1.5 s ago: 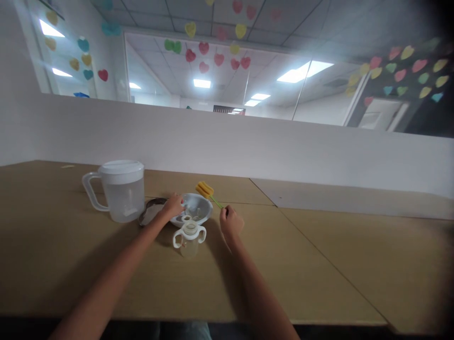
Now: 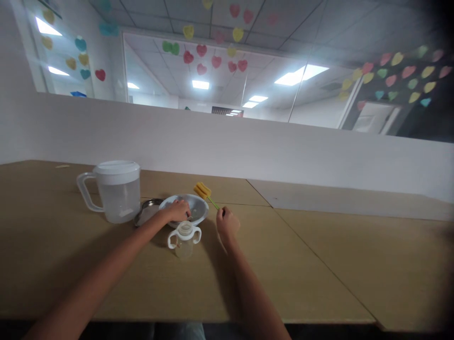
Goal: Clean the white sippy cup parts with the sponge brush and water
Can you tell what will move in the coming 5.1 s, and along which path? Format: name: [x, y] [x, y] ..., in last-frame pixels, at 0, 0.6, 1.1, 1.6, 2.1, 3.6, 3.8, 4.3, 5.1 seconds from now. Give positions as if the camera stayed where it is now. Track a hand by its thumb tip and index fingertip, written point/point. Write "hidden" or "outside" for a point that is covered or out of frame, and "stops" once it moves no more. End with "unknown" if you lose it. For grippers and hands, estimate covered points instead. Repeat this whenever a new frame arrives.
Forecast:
yellow sponge brush with green handle: [209, 197] [200, 196] [201, 195] [202, 197] [202, 200] [187, 203] [209, 191] [202, 196] [201, 198]
clear silicone spout: [189, 213] [183, 194] [182, 179] [154, 203] hidden hidden hidden hidden hidden
clear dome cap: hidden hidden hidden hidden [177, 204] [161, 199] [151, 199] [150, 207] [151, 207]
left hand: [185, 218]/[189, 218] [189, 196]/[190, 195] [183, 179]/[182, 178] [154, 205]/[155, 204] [177, 205]/[177, 202] [160, 202]/[160, 195] [153, 202]/[153, 197] [151, 211]/[153, 205] [151, 206]/[152, 203]
right hand: [222, 209]/[219, 215] [214, 212]/[212, 213] [213, 213]/[211, 215] [215, 211]/[213, 215] [215, 212]/[213, 216] [205, 214]/[204, 215] [219, 208]/[218, 209] [214, 210]/[213, 211] [213, 211]/[211, 213]

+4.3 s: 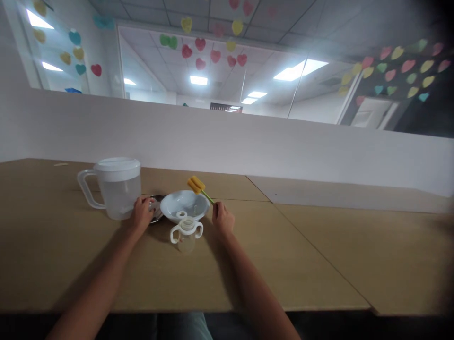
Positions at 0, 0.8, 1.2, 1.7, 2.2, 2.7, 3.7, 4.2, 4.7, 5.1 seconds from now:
yellow sponge brush with green handle: [203, 192] [202, 194] [201, 193] [203, 193] [192, 199] [190, 202] [197, 197] [197, 197] [192, 202] [189, 206]
white screw ring: [182, 214] [182, 214] [182, 214] [182, 214] [182, 214] [182, 214] [182, 214] [180, 215] [170, 203] [167, 203]
translucent sippy cup straw: hidden hidden hidden [194, 207] [173, 197] [168, 196] hidden hidden hidden hidden
left hand: [152, 208]/[154, 202] [153, 203]/[153, 200] [167, 199]/[170, 198] [194, 211]/[196, 207] [177, 199]/[175, 199] [166, 197]/[166, 195] [180, 210]/[181, 213] [180, 213]/[178, 215] [177, 205]/[170, 196] [172, 206]/[171, 193]
right hand: [215, 206]/[214, 207] [214, 207]/[212, 208] [214, 206]/[212, 209] [215, 206]/[214, 209] [209, 209]/[207, 210] [207, 213]/[206, 214] [211, 209]/[209, 211] [211, 209]/[209, 212] [210, 211]/[209, 215] [206, 211]/[207, 216]

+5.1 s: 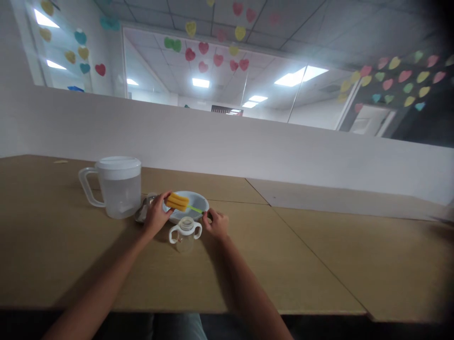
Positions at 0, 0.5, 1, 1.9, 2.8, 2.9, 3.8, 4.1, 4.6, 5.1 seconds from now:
yellow sponge brush with green handle: [188, 207] [188, 208] [192, 205] [193, 202] [198, 198] [198, 198] [180, 203] stops
clear sippy cup with white handles: [185, 235] [185, 235] [185, 235] [185, 235] [196, 236] [196, 235] [155, 194] [160, 195] [170, 198] [166, 198]
white screw ring: [167, 203] [169, 199] [174, 199] [152, 210] stops
left hand: [171, 206]/[171, 193] [168, 200]/[170, 192] [175, 205]/[175, 194] [153, 212]/[155, 203] [199, 242]/[203, 217] [201, 241]/[204, 220] [163, 197]/[162, 184] [167, 200]/[170, 188] [176, 207]/[183, 195] [171, 203]/[176, 190]
right hand: [206, 212]/[206, 217] [205, 213]/[206, 217] [206, 211]/[205, 216] [208, 208]/[206, 216] [212, 206]/[210, 216] [212, 206]/[210, 216] [194, 217]/[195, 218] [195, 217]/[199, 224] [194, 216]/[192, 217] [193, 215]/[197, 218]

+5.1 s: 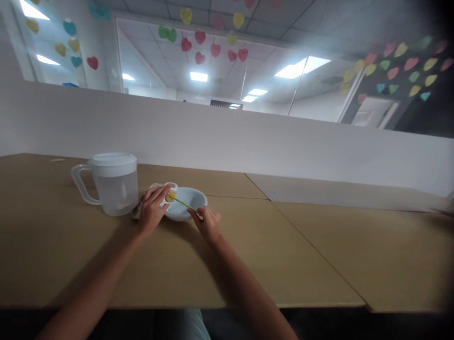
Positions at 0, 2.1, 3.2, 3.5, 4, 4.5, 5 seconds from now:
yellow sponge brush with green handle: [178, 200] [206, 203] stops
clear sippy cup with white handles: [162, 195] [194, 231] [191, 227] stops
left hand: [168, 200]/[173, 186] [199, 237]/[202, 215] [178, 207]/[176, 210] [181, 212]/[177, 216] [180, 210]/[177, 215] [183, 210]/[185, 203] [162, 198]/[165, 190]
right hand: [190, 211]/[194, 214] [210, 211]/[210, 213] stops

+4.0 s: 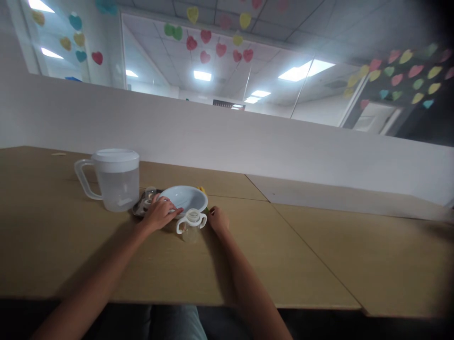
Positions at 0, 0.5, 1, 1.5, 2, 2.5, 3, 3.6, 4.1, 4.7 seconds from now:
translucent sippy cup straw: hidden hidden hidden hidden hidden hidden [155, 181] [170, 195] [171, 197] [172, 199]
left hand: [181, 208]/[178, 213] [184, 208]/[186, 201] [163, 196]/[167, 187] [155, 205]/[156, 203] [156, 205]/[152, 206] [152, 201]/[151, 202] [153, 189]/[153, 183] [170, 197]/[172, 195] [172, 200]/[174, 197] [172, 200]/[175, 198]

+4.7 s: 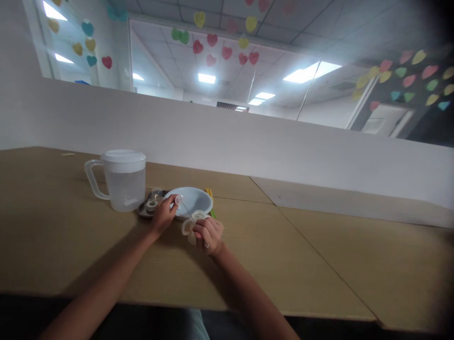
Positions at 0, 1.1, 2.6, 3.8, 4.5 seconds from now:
translucent sippy cup straw: [177, 200] [186, 206] [189, 207] [182, 202] [182, 202]
left hand: [177, 201]/[180, 199] [183, 208]/[188, 206] [187, 213]/[194, 206] [180, 208]/[187, 201] [182, 204]/[186, 201]
right hand: [195, 235]/[190, 231] [201, 223]/[194, 224] [191, 217]/[191, 221] [189, 220]/[187, 215] [192, 218]/[189, 215]

